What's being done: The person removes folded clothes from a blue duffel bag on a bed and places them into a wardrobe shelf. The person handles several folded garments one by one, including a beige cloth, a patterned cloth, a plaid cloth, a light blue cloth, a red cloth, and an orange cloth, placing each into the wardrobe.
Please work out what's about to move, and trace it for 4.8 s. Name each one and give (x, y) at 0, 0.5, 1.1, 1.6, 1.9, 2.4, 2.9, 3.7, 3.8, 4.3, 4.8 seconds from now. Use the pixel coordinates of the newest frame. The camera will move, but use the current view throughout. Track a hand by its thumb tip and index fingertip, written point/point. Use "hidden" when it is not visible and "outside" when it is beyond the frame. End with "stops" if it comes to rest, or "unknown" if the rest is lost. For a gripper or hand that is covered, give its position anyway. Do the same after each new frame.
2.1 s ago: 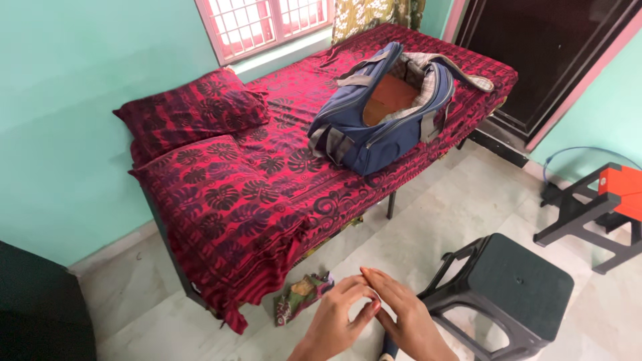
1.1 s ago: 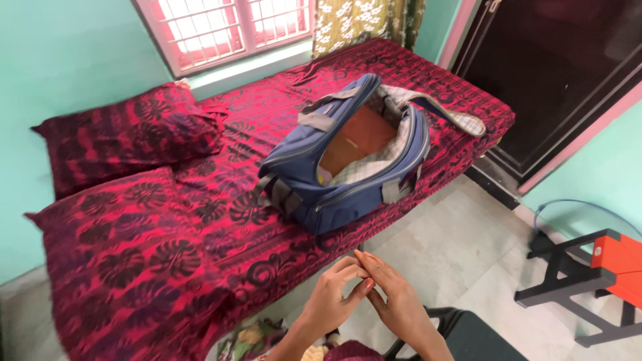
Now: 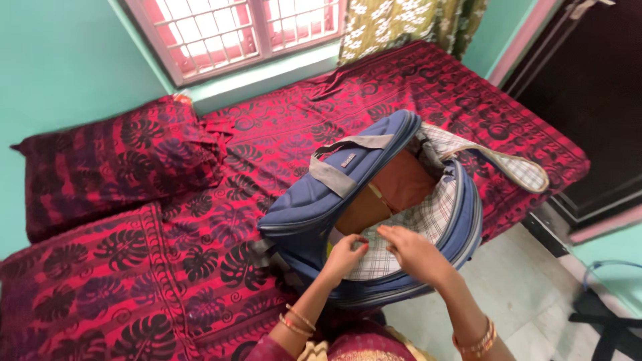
folded orange cloth: (362, 212) (362, 212) (353, 195) (356, 192) (359, 190) (360, 195) (368, 205) (397, 203) (397, 208) (360, 294) outside
left hand: (366, 247)/(364, 241) (347, 227)/(340, 222) (331, 224)/(319, 220) (340, 219)/(327, 217) (331, 203)/(321, 208) (333, 220)/(328, 213) (341, 229)/(346, 230) (352, 229)/(340, 210) (352, 234)/(338, 213) (319, 319)/(289, 290) outside
right hand: (391, 249)/(382, 231) (368, 195)/(364, 198) (363, 208)/(367, 202) (367, 198)/(366, 199) (369, 194)/(373, 196) (370, 190)/(363, 193) (367, 205)/(360, 206) (394, 209)/(382, 192) (396, 212)/(383, 193) (363, 263)/(344, 236) (331, 347)/(296, 318)

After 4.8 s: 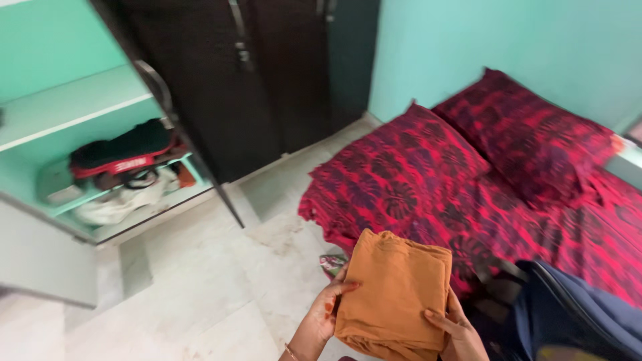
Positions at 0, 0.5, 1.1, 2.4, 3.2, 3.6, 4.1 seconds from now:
folded orange cloth: (394, 293) (353, 284) (336, 283) (155, 262) (111, 186) (86, 159) (5, 133)
left hand: (357, 285)/(360, 259) (322, 296)/(318, 266) (306, 305)/(298, 279) (96, 297)/(103, 272) (61, 199)/(65, 185) (38, 171)/(46, 159) outside
right hand: (426, 310)/(434, 277) (391, 285)/(385, 253) (374, 273)/(360, 247) (191, 242)/(196, 224) (148, 172)/(158, 165) (118, 148)/(131, 140) (40, 123)/(61, 116)

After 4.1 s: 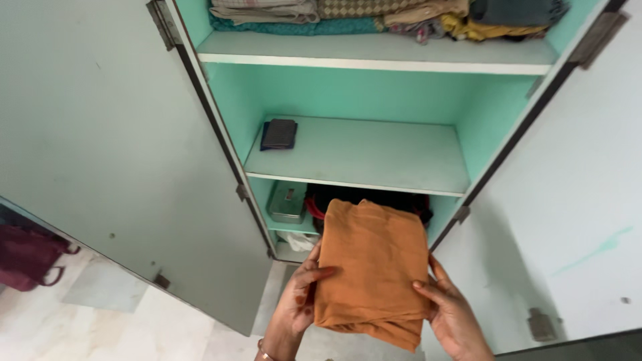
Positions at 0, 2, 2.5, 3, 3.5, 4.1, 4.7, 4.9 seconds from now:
folded orange cloth: (371, 270) outside outside (494, 1) (490, 1) (483, 1) outside outside
left hand: (331, 273)/(334, 236) outside outside outside outside (475, 10)/outside (471, 51)/(470, 24) (449, 101)/(456, 72)
right hand: (417, 282)/(422, 255) outside outside outside outside outside (482, 39)/(493, 19) (455, 72)/(462, 54)

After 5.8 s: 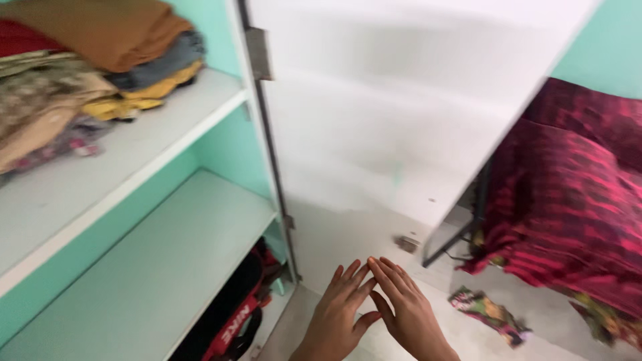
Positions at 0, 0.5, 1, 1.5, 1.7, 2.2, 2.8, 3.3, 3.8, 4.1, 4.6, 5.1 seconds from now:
left hand: (380, 314)/(373, 275) outside outside outside outside outside outside outside outside outside outside outside
right hand: (375, 295)/(371, 259) outside/(561, 346) outside outside outside outside outside outside outside outside outside outside

